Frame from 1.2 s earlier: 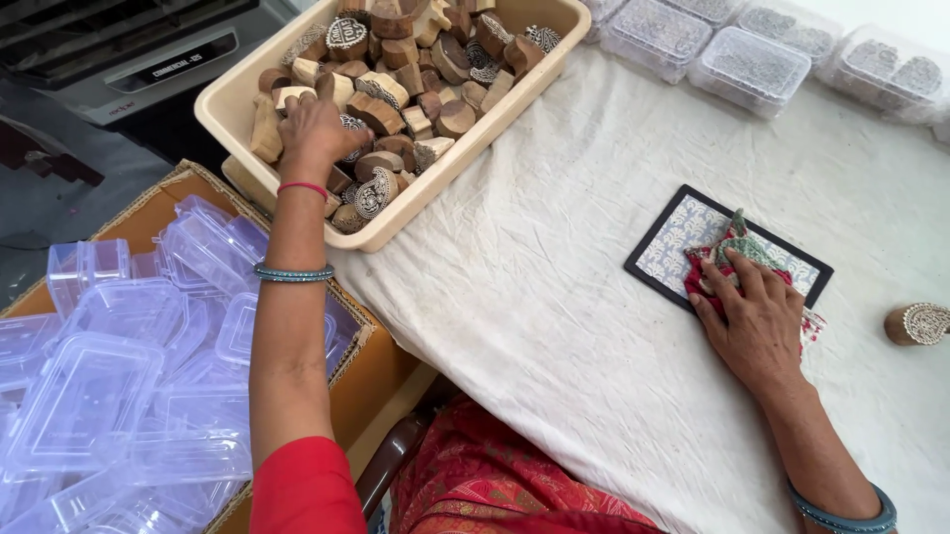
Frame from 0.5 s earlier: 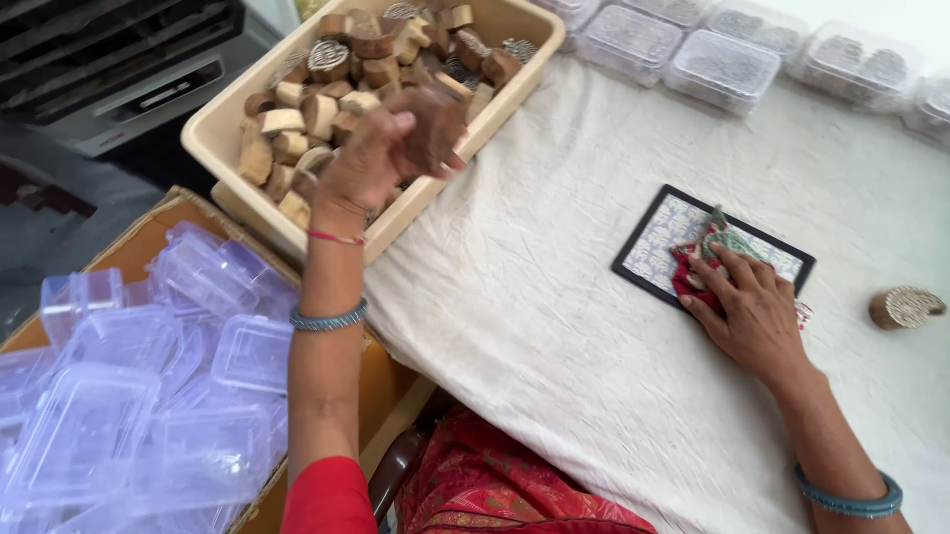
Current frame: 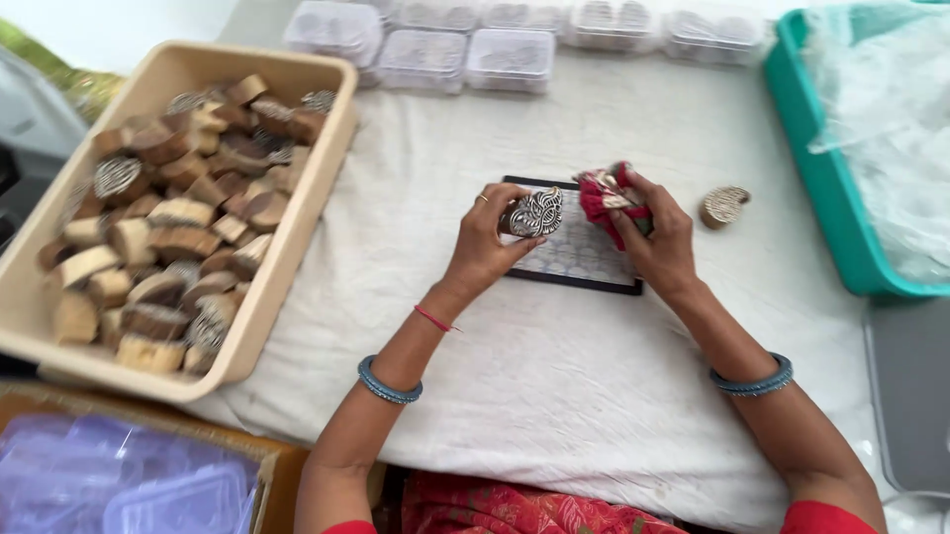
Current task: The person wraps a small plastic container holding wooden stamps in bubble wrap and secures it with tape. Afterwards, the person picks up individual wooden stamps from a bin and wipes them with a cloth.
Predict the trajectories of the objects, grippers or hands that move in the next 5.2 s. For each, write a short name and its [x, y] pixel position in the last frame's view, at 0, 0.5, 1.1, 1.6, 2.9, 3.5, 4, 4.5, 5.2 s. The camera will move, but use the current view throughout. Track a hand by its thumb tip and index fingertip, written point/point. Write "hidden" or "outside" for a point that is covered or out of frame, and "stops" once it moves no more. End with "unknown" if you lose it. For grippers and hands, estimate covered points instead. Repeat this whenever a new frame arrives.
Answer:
carved paisley wooden stamp: [534, 214] [545, 233] [541, 234] [554, 229] [558, 212] [541, 212] [540, 217] [549, 211] [550, 215]
red and green patterned cloth: [609, 199] [579, 208] [571, 219] [607, 203] [587, 219] [578, 233] [576, 222] [589, 239] [586, 235]
left hand: [544, 240]/[527, 192] [559, 241]/[546, 211] [554, 242]/[542, 216] [561, 253]/[553, 208] [554, 238]/[545, 209] [538, 229]/[522, 184] [536, 222]/[524, 197] [543, 225]/[524, 207] [543, 227]/[536, 198]
right hand: [609, 214]/[621, 177] [559, 245]/[559, 233] [557, 254]/[550, 242] [614, 201]/[616, 188] [584, 218]/[589, 187] [568, 232]/[571, 211] [554, 245]/[573, 199] [570, 233]/[584, 230] [580, 229]/[579, 217]

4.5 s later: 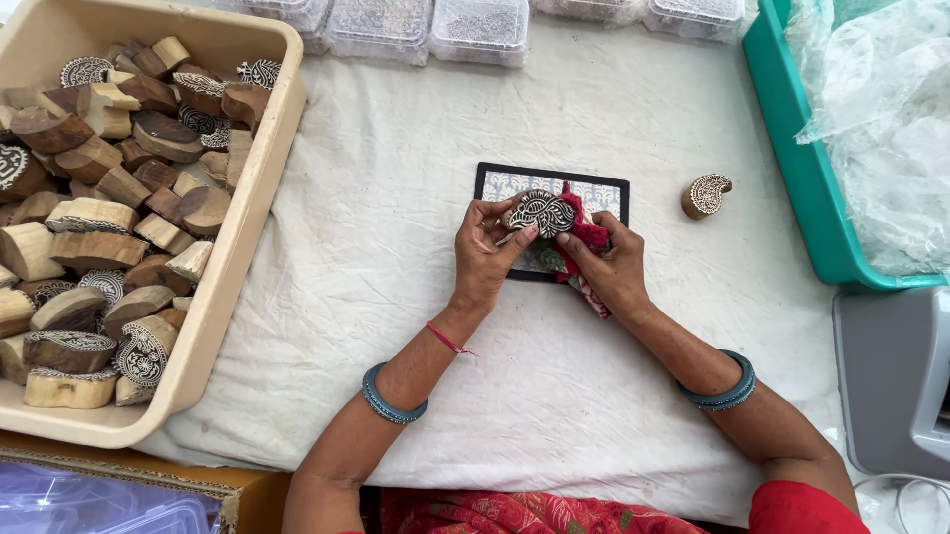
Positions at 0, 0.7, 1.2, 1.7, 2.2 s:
carved paisley wooden stamp: [540, 214] [539, 216] [529, 206] [534, 212] [543, 234]
red and green patterned cloth: [582, 245] [578, 240] [571, 235] [575, 216] [580, 210]
left hand: [534, 229]/[512, 208] [532, 230]/[523, 197] [525, 223]/[516, 192] [539, 232]/[520, 193] [555, 248]/[540, 201]
right hand: [561, 237]/[574, 233] [571, 232]/[569, 218] [570, 238]/[567, 219] [582, 240]/[573, 212] [591, 234]/[577, 205]

